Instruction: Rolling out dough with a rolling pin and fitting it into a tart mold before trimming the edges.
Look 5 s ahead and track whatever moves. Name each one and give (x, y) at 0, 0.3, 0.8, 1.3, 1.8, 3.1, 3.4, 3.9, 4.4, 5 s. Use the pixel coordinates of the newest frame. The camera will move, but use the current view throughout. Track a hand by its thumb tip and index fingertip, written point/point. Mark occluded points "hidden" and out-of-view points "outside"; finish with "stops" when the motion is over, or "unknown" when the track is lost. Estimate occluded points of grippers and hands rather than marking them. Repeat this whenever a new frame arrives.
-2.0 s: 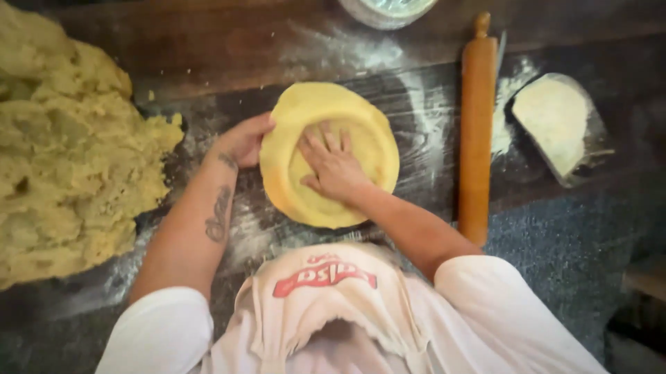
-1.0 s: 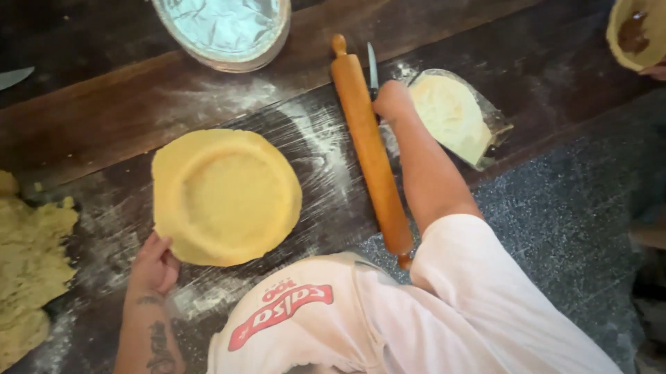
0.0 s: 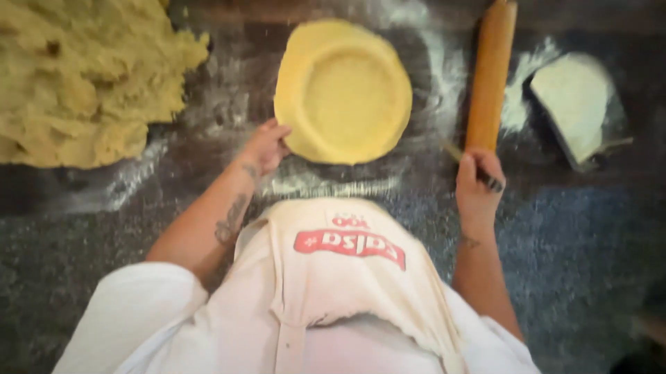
small black-handled knife: (471, 167) (371, 152) (318, 135) (315, 144) (335, 152) (388, 160) (394, 157) (407, 148) (400, 149) (393, 150)
left hand: (291, 127)/(291, 117) (305, 139)/(303, 133) (302, 139)/(301, 135) (296, 140)/(295, 137) (292, 137)/(285, 136) (381, 136)/(383, 98) (381, 135)/(384, 98) (381, 136)/(382, 97) (378, 136)/(376, 93) (389, 147)/(383, 106)
right hand: (470, 155)/(466, 155) (373, 152)/(368, 150) (319, 135)/(320, 134) (318, 148)/(318, 143) (341, 158)/(342, 151) (384, 160)/(377, 159) (389, 158)/(383, 158) (402, 152)/(395, 146) (383, 145)/(386, 153) (378, 155)/(384, 155)

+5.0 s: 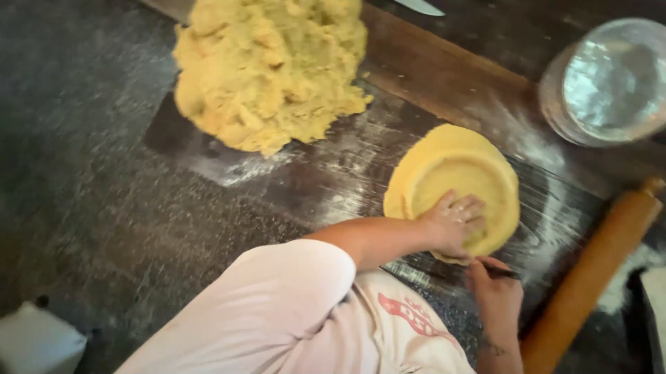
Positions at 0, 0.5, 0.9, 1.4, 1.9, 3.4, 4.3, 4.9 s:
small black-handled knife: (489, 270) (480, 276) (479, 275) (481, 277) (498, 271) (491, 254) (487, 252) (484, 258)
left hand: (475, 259)/(485, 220) (473, 257)/(480, 220) (472, 254)/(480, 218) (473, 245)/(483, 219) stops
right hand: (468, 264)/(471, 266) (468, 271)/(470, 265) (467, 269)/(469, 263) (470, 274)/(474, 270) (488, 266)/(487, 263) (478, 251)/(482, 253) (477, 249)/(482, 249) (473, 255)/(476, 255)

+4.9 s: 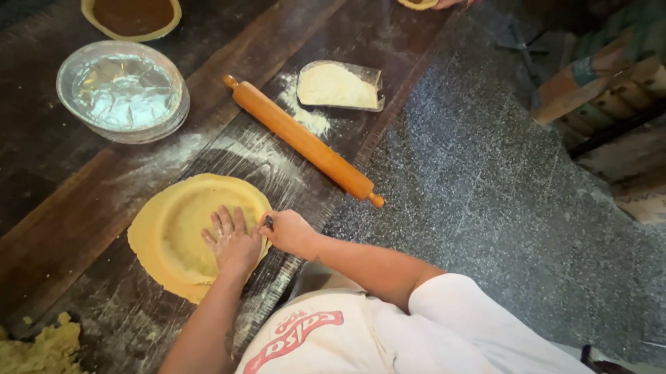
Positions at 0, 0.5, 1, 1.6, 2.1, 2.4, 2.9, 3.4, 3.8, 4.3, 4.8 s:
right hand: (262, 232)/(265, 228) (262, 234)/(265, 231) (262, 229)/(264, 226) (260, 233)/(263, 229) (260, 234)/(263, 229) (261, 234)/(263, 230) (261, 234)/(263, 229) (260, 235)/(263, 229) (269, 231)/(268, 225) (268, 234)/(268, 234) (264, 216)/(265, 216)

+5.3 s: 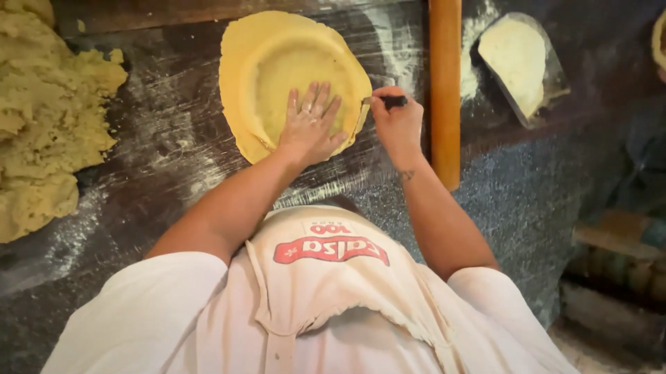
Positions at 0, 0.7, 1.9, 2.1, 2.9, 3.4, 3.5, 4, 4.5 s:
round tart mold lined with dough: (300, 89) (299, 94) (274, 112) (269, 121) (256, 145) (246, 144) (244, 143) (249, 144) (244, 146)
small black-handled knife: (381, 101) (376, 67) (312, 45) (289, 51) (218, 27) (206, 34) stops
left hand: (348, 137)/(338, 100) (335, 114)/(316, 76) (307, 125)/(293, 76) (299, 140)/(298, 89) (280, 170)/(293, 130) (231, 177)/(195, 160) (229, 177)/(193, 159) (236, 179)/(197, 161) (238, 188)/(199, 170)
right hand: (373, 103)/(373, 100) (372, 75)/(366, 68) (306, 54)/(297, 52) (282, 60)/(272, 62) (212, 27)/(214, 17) (247, 87)/(264, 95) (246, 84)/(262, 94) (214, 137)/(203, 94) (271, 118)/(268, 83)

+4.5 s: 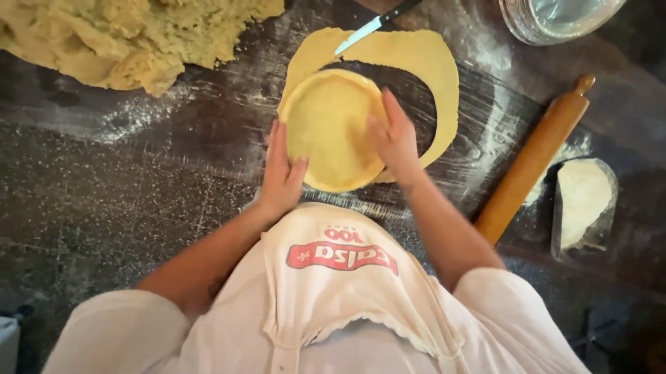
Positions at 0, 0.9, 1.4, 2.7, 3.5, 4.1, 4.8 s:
round tart mold lined with dough: (334, 130) (334, 140) (358, 129) (335, 129) (336, 123) (385, 141) (643, 129)
left hand: (305, 161)/(282, 125) (305, 151)/(290, 117) (312, 144)/(302, 110) (283, 157)/(276, 127) (285, 138)/(281, 123) (347, 121)/(341, 91) (366, 156)/(360, 147)
right hand: (372, 121)/(388, 92) (372, 132)/(384, 101) (367, 97)/(399, 58) (304, 116)/(309, 71) (386, 116)/(388, 116) (454, 146)/(414, 128) (643, 160)/(657, 134)

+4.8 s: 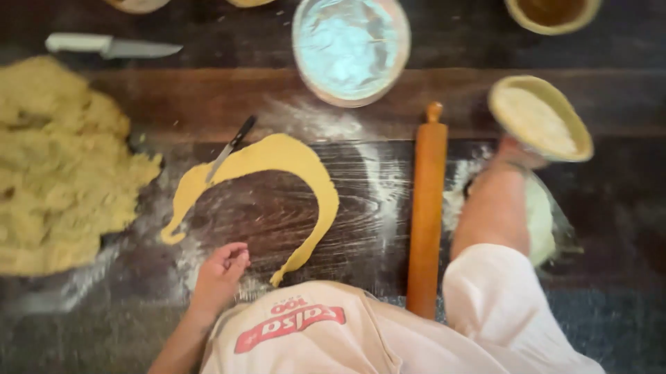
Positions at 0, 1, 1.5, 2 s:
round tart mold lined with dough: (540, 118) (557, 113) stops
small black-handled knife: (231, 146) (231, 146) (211, 176) (381, 202)
curved strip of dough trimmings: (283, 152) (198, 198) (167, 203) (178, 214)
left hand: (244, 256)/(246, 248) (152, 222)/(143, 199) (158, 241)/(144, 216) (166, 211)/(161, 187)
right hand: (560, 145)/(560, 116) (185, 206)/(185, 196) (219, 175)/(219, 171) (363, 226)/(362, 210)

